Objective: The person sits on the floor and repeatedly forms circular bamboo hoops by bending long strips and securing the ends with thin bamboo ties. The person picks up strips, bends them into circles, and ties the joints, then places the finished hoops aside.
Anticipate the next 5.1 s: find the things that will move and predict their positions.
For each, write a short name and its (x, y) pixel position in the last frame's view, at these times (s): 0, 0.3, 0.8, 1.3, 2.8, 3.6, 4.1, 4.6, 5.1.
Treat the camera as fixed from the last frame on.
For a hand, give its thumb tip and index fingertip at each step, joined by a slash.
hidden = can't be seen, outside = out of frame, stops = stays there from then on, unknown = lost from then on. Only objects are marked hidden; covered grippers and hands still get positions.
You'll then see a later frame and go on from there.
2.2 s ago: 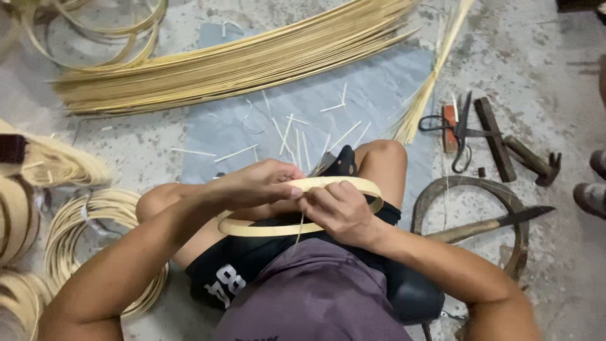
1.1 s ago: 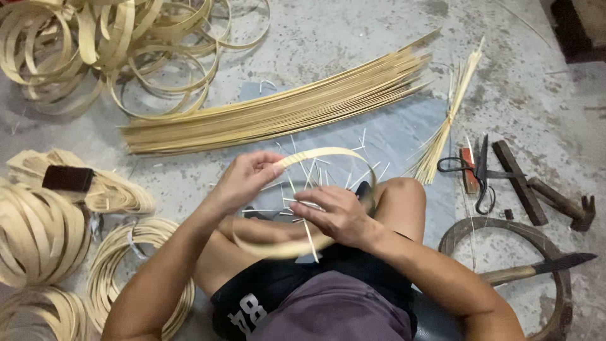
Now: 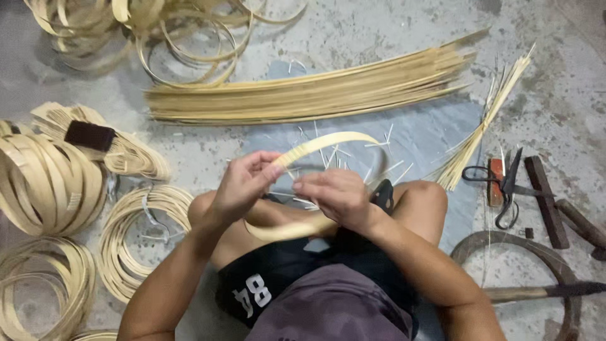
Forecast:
bamboo hoop: (312, 186) (300, 146) (297, 148) (306, 178) (300, 179) (307, 138) (323, 166) (312, 179) (303, 194)
thin bamboo tie: (292, 176) (293, 184) (298, 188) (305, 211) (306, 203) hidden hidden hidden hidden
left hand: (279, 168)/(284, 160) (284, 179)/(289, 170) (293, 191)/(294, 189) (299, 204)/(296, 199) (301, 211)/(303, 217) (300, 162)/(311, 153) (288, 159)/(293, 149) (274, 119)/(270, 122) (300, 129)/(287, 109)
right hand: (300, 191)/(296, 184) (303, 188)/(301, 182) (307, 192)/(310, 177) (312, 208)/(303, 196) (309, 191)/(313, 178) (341, 186)/(343, 168) (366, 164)/(368, 161) (386, 162)/(382, 146) (373, 162)/(368, 140)

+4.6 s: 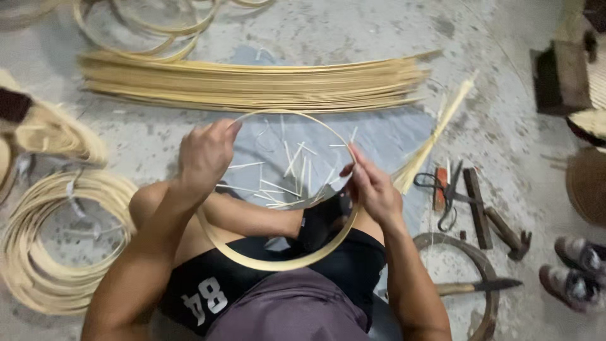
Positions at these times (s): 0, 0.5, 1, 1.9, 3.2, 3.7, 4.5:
bamboo hoop: (279, 189) (269, 207) (261, 201) (324, 166) (273, 184) (308, 118) (291, 175)
left hand: (240, 126)/(234, 130) (270, 139)/(255, 117) (280, 127)/(267, 96) (256, 159)/(251, 129) (273, 124)/(257, 121) (236, 153)/(237, 133) (271, 134)/(257, 99)
right hand: (350, 173)/(345, 157) (338, 173)/(333, 151) (345, 176)/(344, 154) (333, 89)/(346, 86) (327, 163)/(319, 141) (374, 122)/(376, 106) (356, 161)/(354, 143)

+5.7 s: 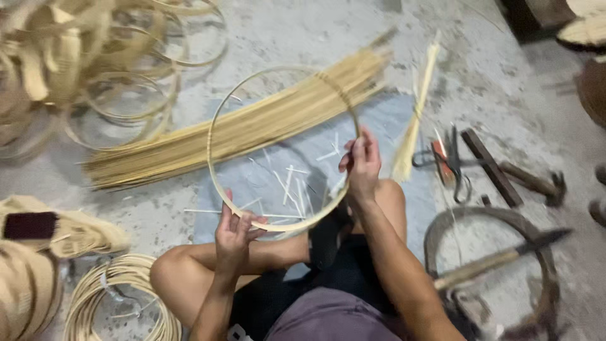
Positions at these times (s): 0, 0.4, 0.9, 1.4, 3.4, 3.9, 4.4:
bamboo hoop: (285, 149) (26, 46) hidden hidden hidden hidden hidden
flat bamboo strip for a hoop: hidden hidden hidden hidden (318, 209) (286, 243) (302, 258)
left hand: (248, 215)/(231, 194) (87, 154)/(75, 140) (278, 210)/(285, 202) (263, 207)/(268, 207) (114, 237)/(120, 223) (46, 270)/(48, 253) (284, 220)/(286, 216)
right hand: (362, 144)/(366, 130) (375, 158)/(372, 148) (374, 181)/(368, 178) (371, 190)/(365, 187) unknown

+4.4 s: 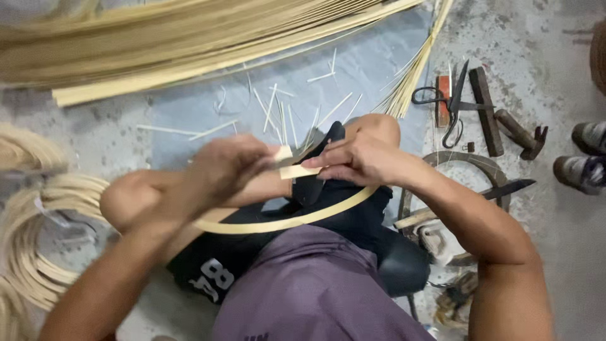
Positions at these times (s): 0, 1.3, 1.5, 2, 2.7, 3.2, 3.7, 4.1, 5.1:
left hand: (266, 158)/(267, 153) (278, 193)/(284, 173) (277, 187)/(283, 171) (279, 188)/(284, 166) (282, 189)/(284, 168) (270, 188)/(280, 166) (268, 190)/(281, 170) (270, 186)/(282, 166) (262, 190)/(267, 173)
right hand: (328, 177)/(312, 163) (317, 189)/(309, 179) (313, 181)/(305, 172) (307, 180)/(299, 171) (305, 181)/(298, 171) (305, 183)/(294, 161) (304, 188)/(295, 172) (408, 105)/(401, 97) (399, 99)/(400, 107)

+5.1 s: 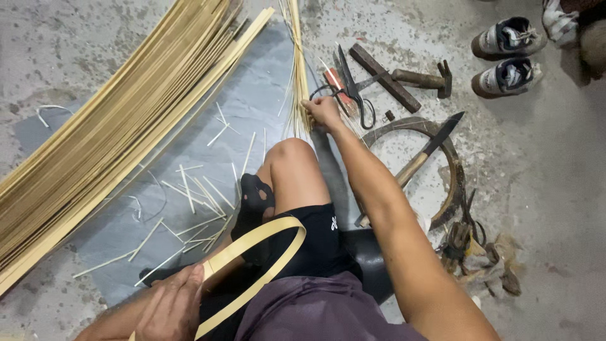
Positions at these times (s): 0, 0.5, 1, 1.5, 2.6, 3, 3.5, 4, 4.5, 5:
flat bamboo strip for a hoop: (218, 279) (221, 286) (216, 289) (218, 292) (221, 285) (211, 294) (217, 284) (223, 279) (205, 293) (215, 276)
thin bamboo tie: hidden hidden hidden (312, 121) (287, 318) (343, 236) (213, 247) (193, 268) (210, 282) (214, 239)
left hand: (196, 286)/(191, 267) (193, 293)/(190, 269) (186, 302)/(185, 273) (195, 296)/(194, 276) (209, 294)/(211, 264) (216, 294)/(214, 269) (205, 296)/(211, 266) (211, 295)/(211, 268) (204, 269)/(213, 269) (209, 280)/(199, 256)
right hand: (301, 105)/(307, 111) (306, 100)/(307, 102) (307, 93)/(307, 97) (303, 100)/(308, 99) (253, 287)/(257, 282) (223, 255)/(224, 253) (255, 276)/(239, 272) (205, 258)/(207, 255) (219, 253)/(205, 250) (187, 230)/(197, 226)

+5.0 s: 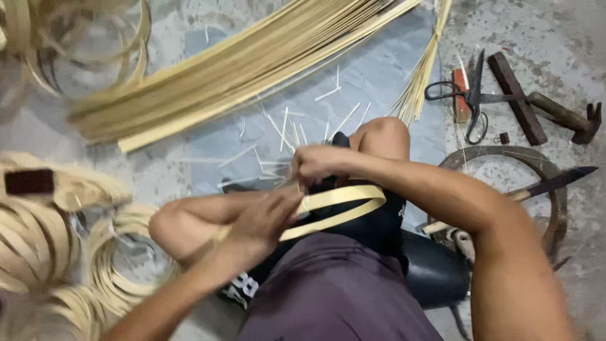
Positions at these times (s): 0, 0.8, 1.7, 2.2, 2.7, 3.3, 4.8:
flat bamboo strip for a hoop: (301, 214) (290, 219) (299, 219) (298, 215) (301, 218) (258, 153) (242, 145)
thin bamboo tie: (303, 189) (303, 193) (296, 264) (298, 237) (278, 168) (247, 184) (252, 179)
left hand: (295, 214)/(296, 192) (298, 204)/(300, 194) (292, 203)/(290, 192) (299, 198)/(305, 198) (293, 210)/(288, 193) (232, 166)/(230, 154) (241, 191)/(247, 186)
right hand: (287, 172)/(295, 172) (301, 186)/(302, 182) (297, 226)/(288, 218) (316, 207)/(305, 200) (281, 176)/(290, 177) (269, 190)/(260, 187) (258, 188)/(256, 170)

